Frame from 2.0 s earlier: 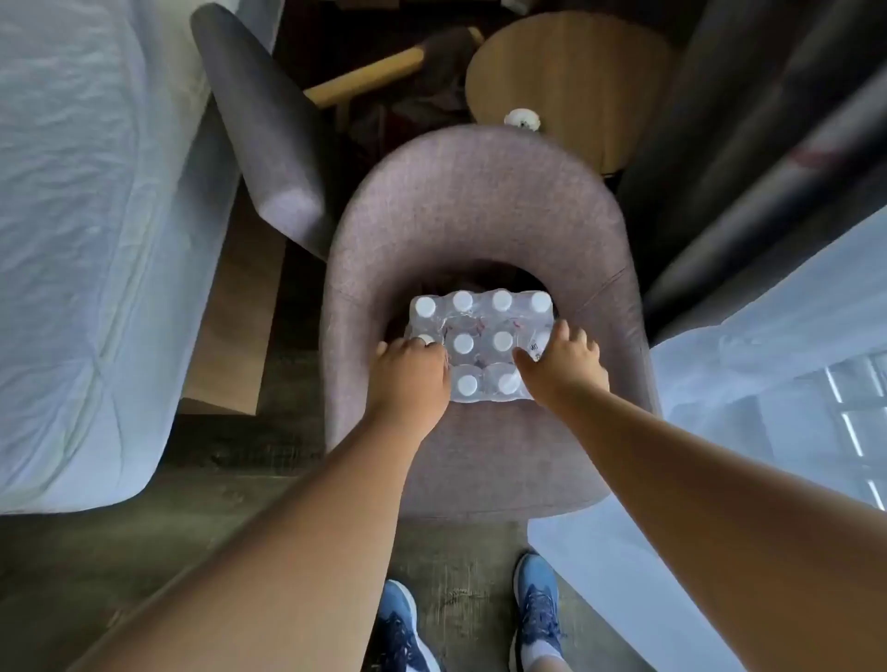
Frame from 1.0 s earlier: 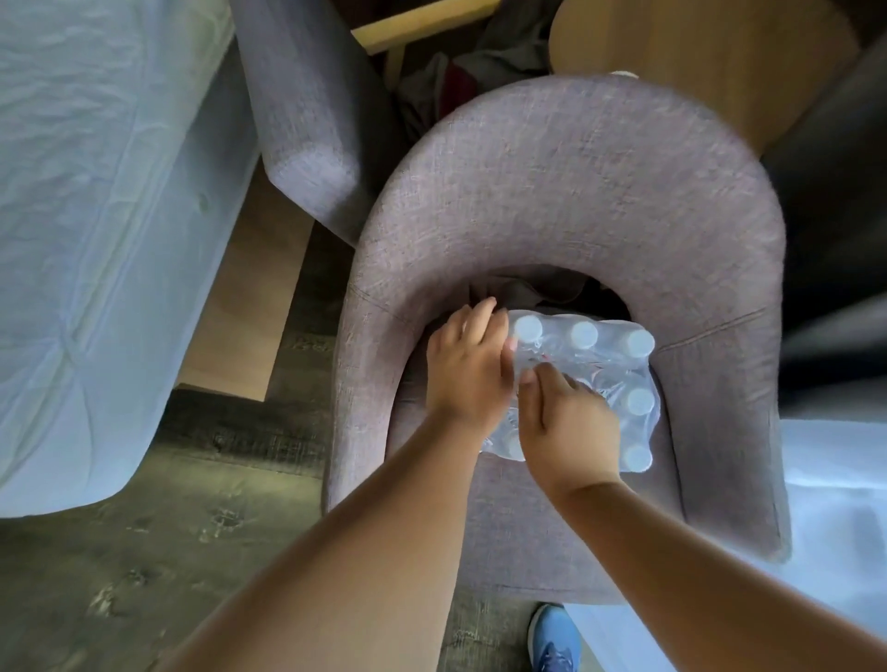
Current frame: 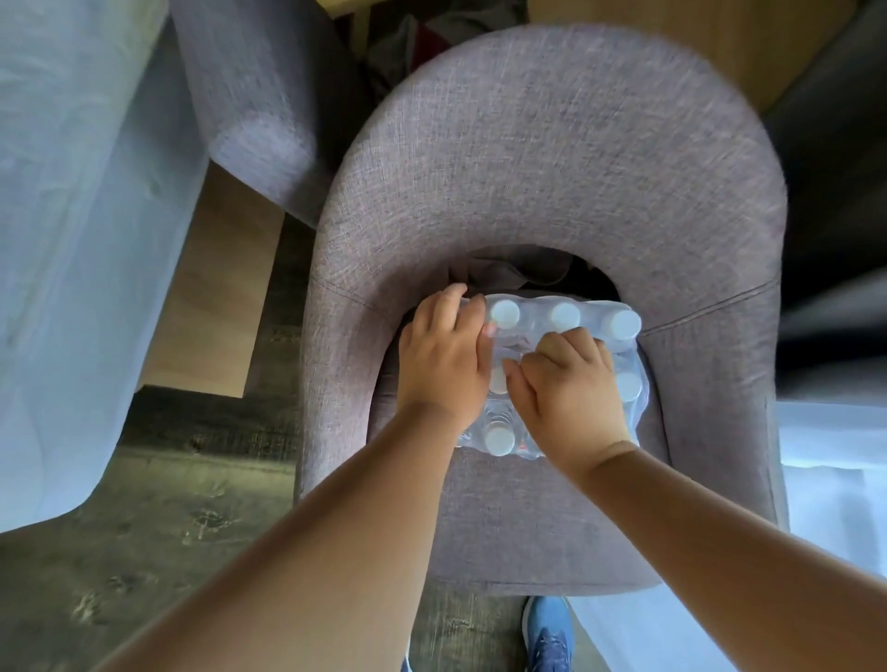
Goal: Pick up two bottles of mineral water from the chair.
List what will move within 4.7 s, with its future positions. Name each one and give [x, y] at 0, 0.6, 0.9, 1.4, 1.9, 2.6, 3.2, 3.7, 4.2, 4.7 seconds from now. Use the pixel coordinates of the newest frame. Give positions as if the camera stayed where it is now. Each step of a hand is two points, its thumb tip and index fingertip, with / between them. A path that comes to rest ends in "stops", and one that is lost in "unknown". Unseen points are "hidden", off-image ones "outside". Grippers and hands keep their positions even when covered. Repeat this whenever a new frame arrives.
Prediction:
clear water bottle with red and white label: [499, 381] [499, 381] [499, 381] [522, 399] [542, 315] [554, 319] [500, 318] [506, 331] [505, 337] [509, 342]
clear water bottle with red and white label: [564, 382] [564, 382] [564, 382] [564, 382] [564, 382] [564, 382] [564, 382] [556, 384] [628, 391] [587, 336]
plastic-wrapped pack of water bottles: [535, 377] [538, 381] [535, 383] [534, 383] [539, 388] [556, 410] stops
left hand: [481, 321]/[471, 306] [481, 324]/[469, 305] [482, 324]/[469, 309] [476, 328]/[471, 311] [479, 328]/[476, 314] [571, 366]/[517, 304] [540, 356]/[527, 326] [545, 356]/[537, 339] [539, 354]/[532, 344] [541, 350]/[538, 348]
right hand: [518, 354]/[539, 387] [554, 418]/[575, 411] [507, 408]/[509, 368] [519, 407]/[513, 387] [547, 212]/[575, 253] [566, 215]/[593, 255] [640, 245]/[634, 269] [544, 384]/[551, 362] [642, 351]/[681, 354] [567, 230]/[631, 275]

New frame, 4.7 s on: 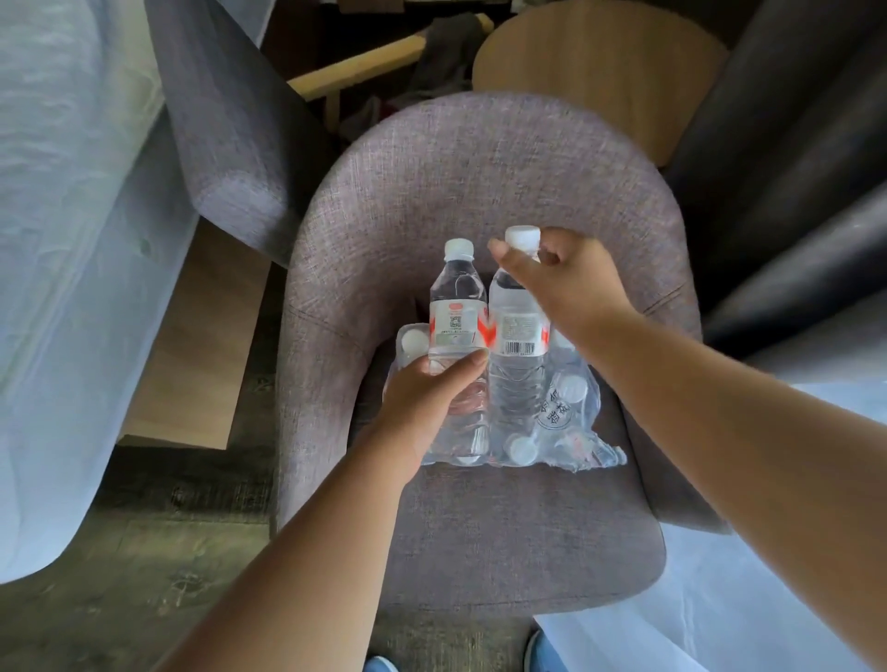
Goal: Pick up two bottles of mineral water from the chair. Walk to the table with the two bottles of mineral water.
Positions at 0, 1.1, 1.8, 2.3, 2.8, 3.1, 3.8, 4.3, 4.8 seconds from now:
clear water bottle with red and white label: [459, 348] [449, 306] hidden hidden hidden hidden hidden hidden hidden
clear water bottle with red and white label: [520, 333] [583, 303] hidden hidden hidden hidden hidden hidden hidden
left hand: [485, 351]/[485, 351] [505, 317]/[512, 313] unknown
right hand: [492, 245]/[547, 277] [540, 295]/[538, 263] unknown

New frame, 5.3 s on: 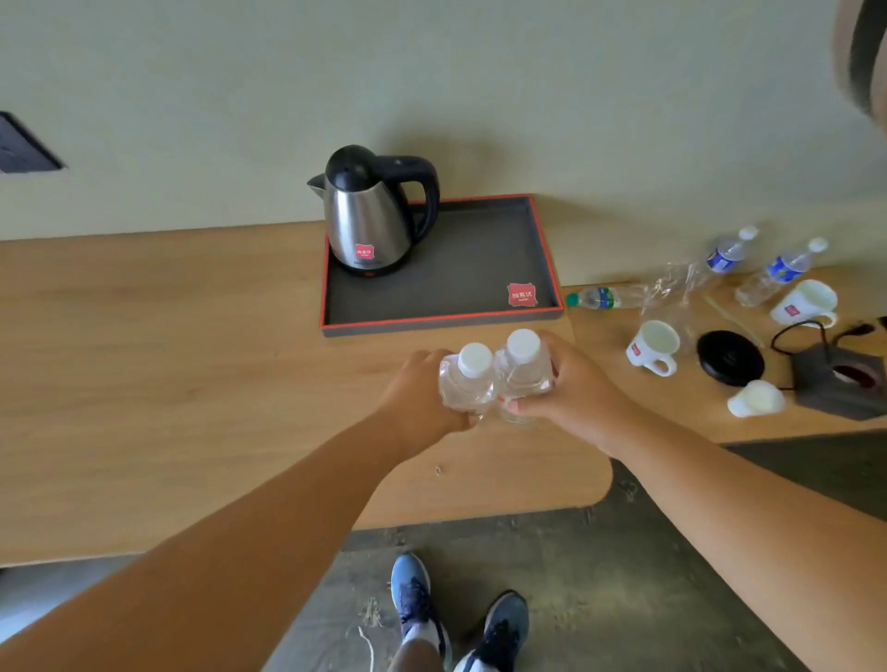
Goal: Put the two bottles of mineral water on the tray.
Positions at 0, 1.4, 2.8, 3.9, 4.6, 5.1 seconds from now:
clear water bottle with red and white label: [467, 382] [489, 393] [495, 210] [504, 155] stops
clear water bottle with red and white label: [524, 374] [545, 389] [543, 204] [535, 149] [537, 154] [542, 148]
left hand: [476, 424]/[469, 385] [497, 362]/[474, 333] [509, 164]/[500, 155] [503, 123]/[492, 112] [494, 116]/[489, 110] [506, 128]/[491, 118]
right hand: [509, 410]/[509, 357] [536, 348]/[557, 355] [548, 162]/[546, 160] [536, 118]/[540, 123] [528, 109]/[538, 103] [546, 114]/[549, 113]

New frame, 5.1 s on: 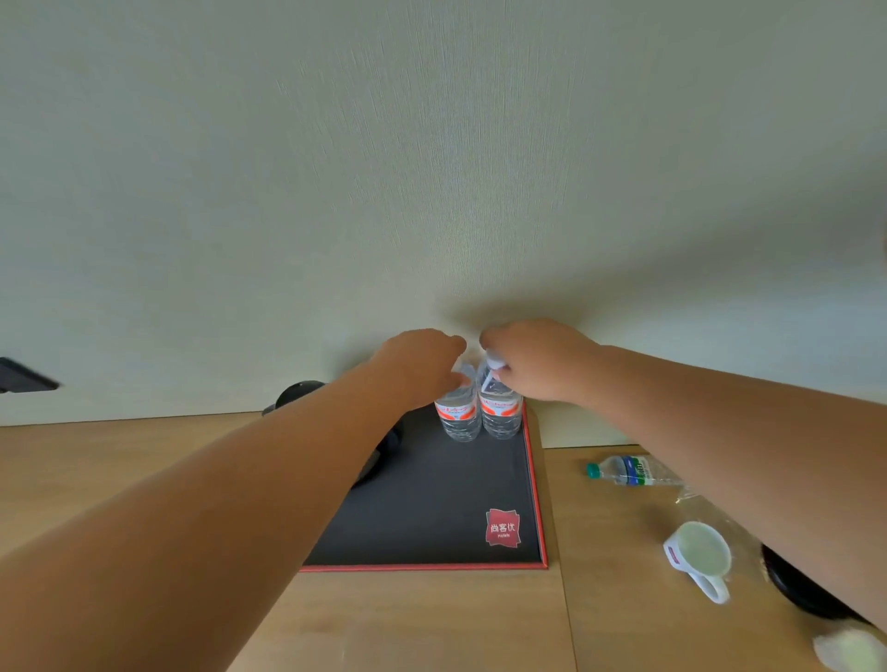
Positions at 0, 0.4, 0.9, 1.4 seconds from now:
left hand: [461, 370]/[450, 350] [456, 373]/[458, 345] [456, 361]/[451, 347] [456, 368]/[446, 333]
right hand: [506, 359]/[507, 360] [494, 361]/[498, 354] [499, 349]/[495, 350] [499, 364]/[498, 341]

